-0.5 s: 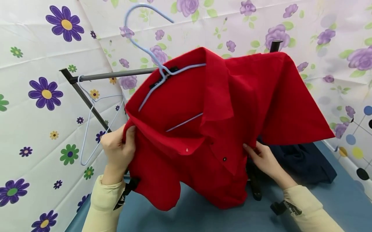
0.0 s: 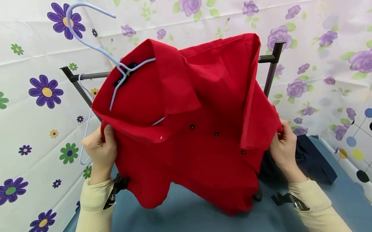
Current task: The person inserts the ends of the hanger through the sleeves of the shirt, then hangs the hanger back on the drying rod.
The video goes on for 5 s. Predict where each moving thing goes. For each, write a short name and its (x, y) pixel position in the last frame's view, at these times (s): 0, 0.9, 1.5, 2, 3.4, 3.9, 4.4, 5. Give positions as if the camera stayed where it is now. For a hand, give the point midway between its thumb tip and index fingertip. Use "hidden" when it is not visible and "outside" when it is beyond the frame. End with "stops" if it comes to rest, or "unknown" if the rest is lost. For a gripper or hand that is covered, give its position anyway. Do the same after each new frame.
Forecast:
red button-up shirt: hidden (184, 148) (178, 146) (164, 147) (147, 151) (137, 148) stops
light blue wire hanger: (124, 71) (152, 89) (145, 89) (120, 93) (109, 99) stops
left hand: (109, 134) (122, 134) (122, 131) (103, 136) (95, 131) (140, 131) (199, 135) (255, 155)
right hand: (265, 125) (239, 132) (227, 131) (206, 131) (186, 141) (213, 136) (259, 133) (313, 144)

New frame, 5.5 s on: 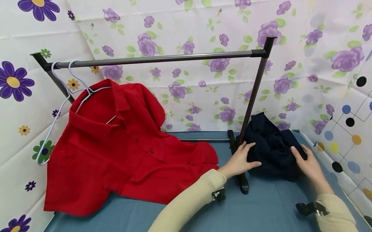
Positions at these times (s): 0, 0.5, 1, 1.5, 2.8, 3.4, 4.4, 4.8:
navy blue shirt: (273, 150) (270, 152) (272, 153) (289, 154) (212, 174) (208, 177) (213, 180) (213, 181)
left hand: (254, 151) (255, 148) (259, 153) (271, 152) (190, 158) (185, 155) (196, 195) (192, 184)
right hand: (294, 145) (286, 150) (287, 149) (305, 146) (204, 181) (219, 182) (220, 183) (221, 174)

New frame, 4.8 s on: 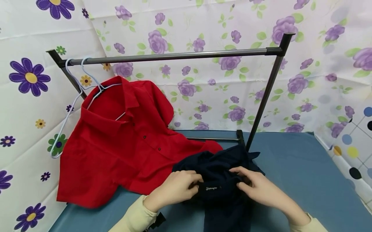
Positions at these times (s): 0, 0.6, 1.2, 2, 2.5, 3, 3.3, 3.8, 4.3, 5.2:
navy blue shirt: (221, 182) (224, 173) (223, 170) (221, 176) (221, 176) (222, 176) (222, 175) (221, 173) (222, 173) (223, 179)
left hand: (198, 183) (196, 137) (192, 121) (194, 131) (192, 129) (197, 133) (198, 142) (187, 137) (185, 138) (202, 143)
right hand: (229, 175) (240, 135) (242, 122) (233, 134) (229, 141) (233, 133) (235, 130) (238, 134) (243, 135) (226, 140)

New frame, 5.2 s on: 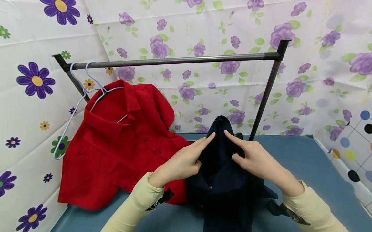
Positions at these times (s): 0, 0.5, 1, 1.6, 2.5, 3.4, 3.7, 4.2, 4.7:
navy blue shirt: (223, 180) (223, 178) (222, 179) (222, 179) (222, 179) (220, 173) stops
left hand: (202, 146) (196, 140) (196, 142) (185, 135) (192, 146) (177, 135) (179, 136) (185, 137) (178, 137)
right hand: (226, 142) (232, 139) (234, 137) (235, 135) (233, 135) (240, 138) (242, 137) (238, 135) (237, 136)

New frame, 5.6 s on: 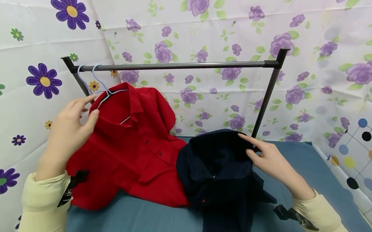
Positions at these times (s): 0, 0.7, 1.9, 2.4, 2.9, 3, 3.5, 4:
light blue wire hanger: (89, 92) (89, 92) (80, 105) (83, 103) (75, 99) (76, 99) (75, 98) (66, 105)
left hand: (98, 103) (74, 124) (78, 128) (76, 130) (69, 130) (68, 130) (62, 131) (53, 143)
right hand: (238, 141) (243, 143) (243, 146) stops

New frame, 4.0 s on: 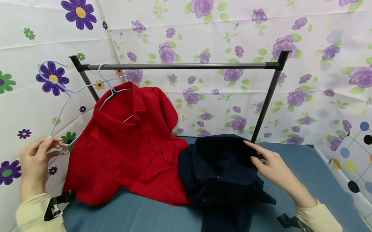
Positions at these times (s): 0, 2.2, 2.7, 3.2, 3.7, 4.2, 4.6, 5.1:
light blue wire hanger: (76, 100) hidden (118, 110) (155, 117) (182, 134) (201, 137) (213, 140) (220, 138)
right hand: (243, 147) (244, 147) (245, 146) (246, 146) (246, 145) (247, 144) (243, 142) (240, 134)

